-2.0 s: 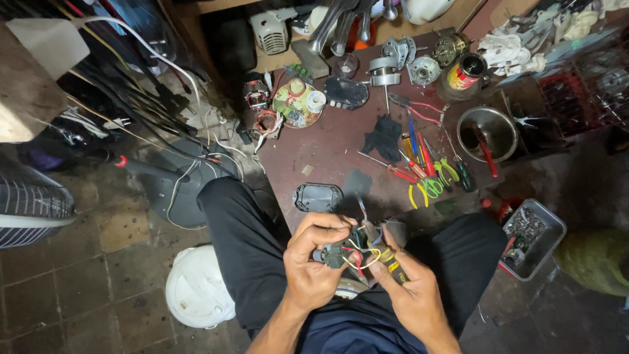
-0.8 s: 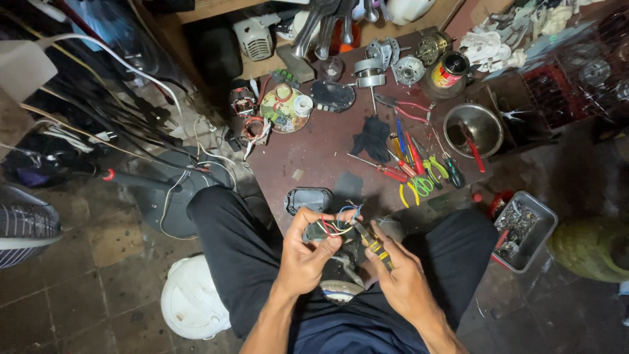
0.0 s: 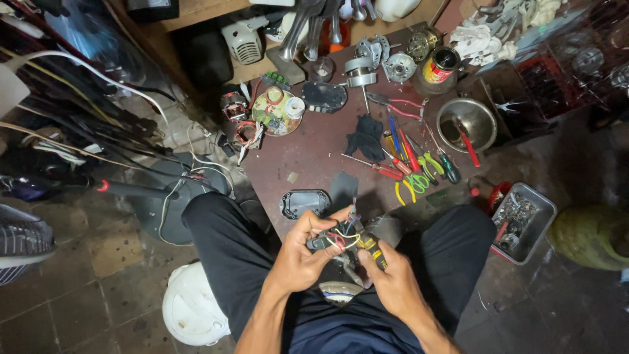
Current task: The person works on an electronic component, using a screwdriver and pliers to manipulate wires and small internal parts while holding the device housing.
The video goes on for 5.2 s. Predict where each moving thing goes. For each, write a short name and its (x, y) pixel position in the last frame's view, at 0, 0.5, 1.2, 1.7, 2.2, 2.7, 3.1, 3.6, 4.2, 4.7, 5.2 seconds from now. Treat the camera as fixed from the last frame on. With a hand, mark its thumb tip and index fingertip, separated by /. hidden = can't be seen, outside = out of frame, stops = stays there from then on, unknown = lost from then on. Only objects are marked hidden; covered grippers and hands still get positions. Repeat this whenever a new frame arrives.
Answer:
push-button switch block with wires: (329, 239) (341, 197) (337, 190) (332, 186) (321, 189) (315, 187) (312, 185) (324, 181) (332, 183) (330, 187) (335, 192)
yellow and black long-nose pliers: (371, 247) (375, 207) (374, 206) (370, 206) (365, 211) (376, 181) (381, 188) stops
green-handled scissors: (416, 178) (416, 178) (416, 178) (416, 178) (416, 178) (416, 178) (412, 179) (412, 192) (369, 231) stops
short piece of insulated cable: (354, 208) (359, 182) (356, 177) (351, 179) (345, 183) hidden hidden hidden hidden hidden hidden
left hand: (343, 244)/(331, 235) (353, 204)/(342, 197) (348, 195)/(340, 191) (343, 190)/(334, 185) (334, 195)/(321, 183) (329, 192)/(319, 183) (329, 191)/(315, 182) (337, 191)/(322, 175) (343, 196)/(334, 179) (339, 198)/(329, 182) (344, 204)/(335, 189)
right hand: (362, 252)/(364, 257) (367, 212)/(372, 209) (365, 215)/(370, 215) (362, 216)/(366, 216) (355, 219)/(360, 216) (374, 196)/(384, 175) (422, 190)/(420, 184) (419, 203)/(419, 192) (373, 247)/(369, 227) (367, 243)/(364, 224) (368, 237)/(362, 220)

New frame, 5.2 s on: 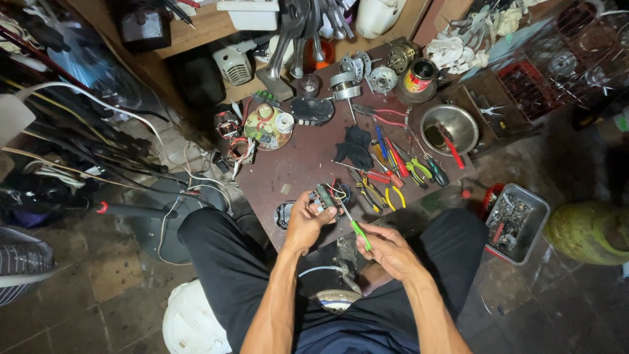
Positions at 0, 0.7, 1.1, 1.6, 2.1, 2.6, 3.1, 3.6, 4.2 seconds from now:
push-button switch block with wires: (325, 197) (329, 186) (331, 181) (310, 172) stops
green-handled scissors: (357, 229) (359, 217) (359, 217) (391, 185) stops
short piece of insulated cable: hidden hidden hidden hidden hidden (346, 213) (337, 229) (373, 220) (338, 246)
left hand: (335, 208)/(326, 195) (340, 198)/(332, 185) (341, 190)/(332, 181) (317, 183)/(309, 176) (317, 193)/(310, 191) (343, 212)/(341, 204) (335, 221)/(341, 226) (342, 267)/(344, 252) (330, 232)/(335, 237)
right hand: (360, 239)/(355, 223) (358, 226)/(354, 213) (357, 223)/(357, 212) (395, 187)/(394, 188) (364, 201)/(365, 197) (350, 214)/(350, 211) (343, 229)/(340, 240) (375, 229)/(369, 243) (357, 242)/(341, 248)

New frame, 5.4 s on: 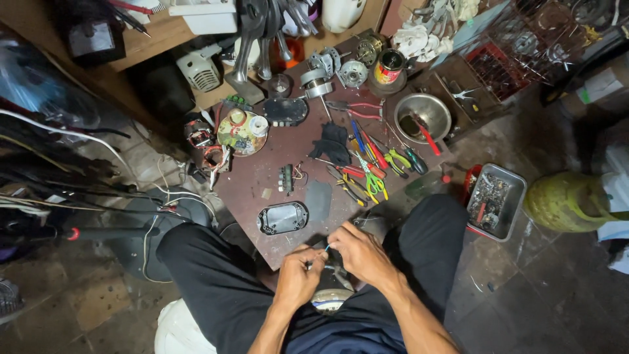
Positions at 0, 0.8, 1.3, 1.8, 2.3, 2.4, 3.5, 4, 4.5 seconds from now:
yellow and black long-nose pliers: (350, 185) (350, 185) (345, 185) (345, 230) (348, 233) (348, 233) (352, 228) (347, 238) (383, 209)
short piece of insulated cable: (325, 250) (301, 234) (300, 230) (320, 214) (324, 217) (323, 216) (329, 205) (322, 220) (328, 238)
left hand: (324, 255)/(330, 255) (305, 241)/(305, 238) (302, 234)/(306, 234) (319, 219)/(324, 223) (324, 222)/(325, 230) (322, 222)/(323, 231) (329, 212)/(328, 216) (321, 222)/(310, 236) (330, 242)/(334, 249)
right hand: (337, 243)/(335, 244) (358, 202)/(361, 193) (347, 197)/(352, 187) (340, 237)/(338, 215) (342, 241)/(342, 220) (341, 240)/(344, 224) (344, 233)/(353, 238) (339, 241)/(351, 245) (377, 211)/(380, 214)

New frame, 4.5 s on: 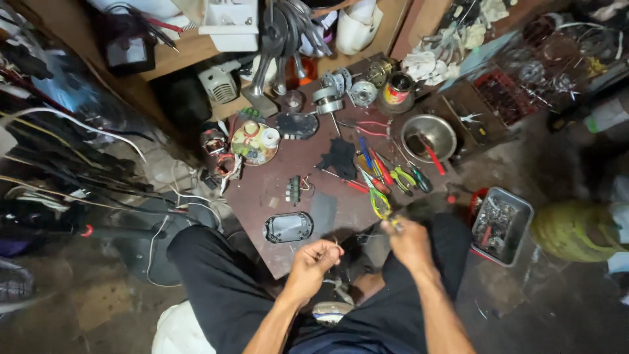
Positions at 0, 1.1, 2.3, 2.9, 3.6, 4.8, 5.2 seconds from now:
yellow and black long-nose pliers: (391, 221) (354, 210) stops
short piece of insulated cable: (336, 245) (327, 237) (328, 260) (331, 252) (327, 250) (335, 258) (333, 257)
left hand: (338, 248)/(342, 256) (324, 235)/(328, 241) (334, 266)/(328, 264) (331, 254)/(328, 255) (326, 253)/(330, 255) (332, 277)/(327, 261) (334, 258)/(335, 260)
right hand: (385, 223)/(388, 226) (329, 237)/(322, 223) (332, 255)/(333, 257) (335, 249)/(334, 250) (332, 248)/(328, 247) (352, 239)/(347, 241) (336, 253)/(334, 253)

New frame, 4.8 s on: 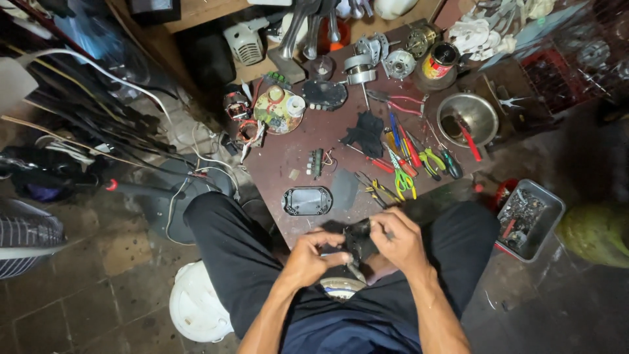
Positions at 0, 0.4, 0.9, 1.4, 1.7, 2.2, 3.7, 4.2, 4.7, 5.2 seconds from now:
short piece of insulated cable: (352, 239) (350, 237) (351, 233) (347, 233) (349, 234) (317, 190) (359, 217) (348, 215) (325, 209) (341, 190)
left hand: (347, 257)/(343, 241) (351, 239)/(352, 241) (345, 237)/(346, 240) (344, 236)/(341, 240) (345, 235)/(344, 240) (318, 193)/(323, 197) (347, 222)/(352, 217) (346, 221)/(339, 206) (322, 213)/(320, 208) (346, 194)/(343, 193)
right hand: (372, 221)/(367, 222) (354, 233)/(351, 233) (360, 226)/(359, 243) (352, 228)/(349, 229) (356, 225)/(355, 233) (345, 229)/(350, 215) (373, 221)/(370, 219) (358, 217)/(356, 212) (355, 191)/(356, 187) (369, 203)/(379, 179)

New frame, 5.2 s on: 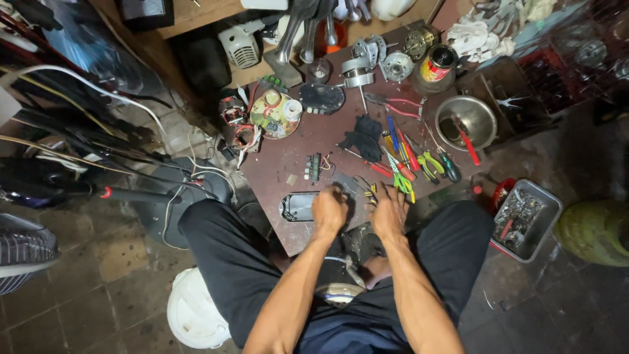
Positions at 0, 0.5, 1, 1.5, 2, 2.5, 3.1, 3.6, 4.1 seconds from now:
push-button switch block with wires: (313, 167) (318, 166) (313, 165) (334, 221) (338, 224) (334, 220) (331, 216) (332, 209) (331, 193)
yellow and black long-nose pliers: (372, 194) (387, 187) (377, 196) (371, 209) (390, 198) (364, 234) (357, 230) (352, 226) (349, 214)
left hand: (346, 199)/(342, 198) (316, 178)/(307, 173) (326, 177)/(313, 171) (341, 221)/(336, 209) (335, 224)/(337, 210) (334, 220)/(333, 198) (334, 216)/(330, 195) (335, 211)/(329, 194) (336, 198)/(332, 196)
right hand: (368, 208)/(379, 183) (380, 190)/(382, 186) (363, 202)/(371, 198) (340, 218)/(357, 196) (371, 195)/(374, 190) (357, 229)/(358, 203) (350, 228)/(354, 203) (342, 226)/(345, 228) (341, 217)/(341, 227)

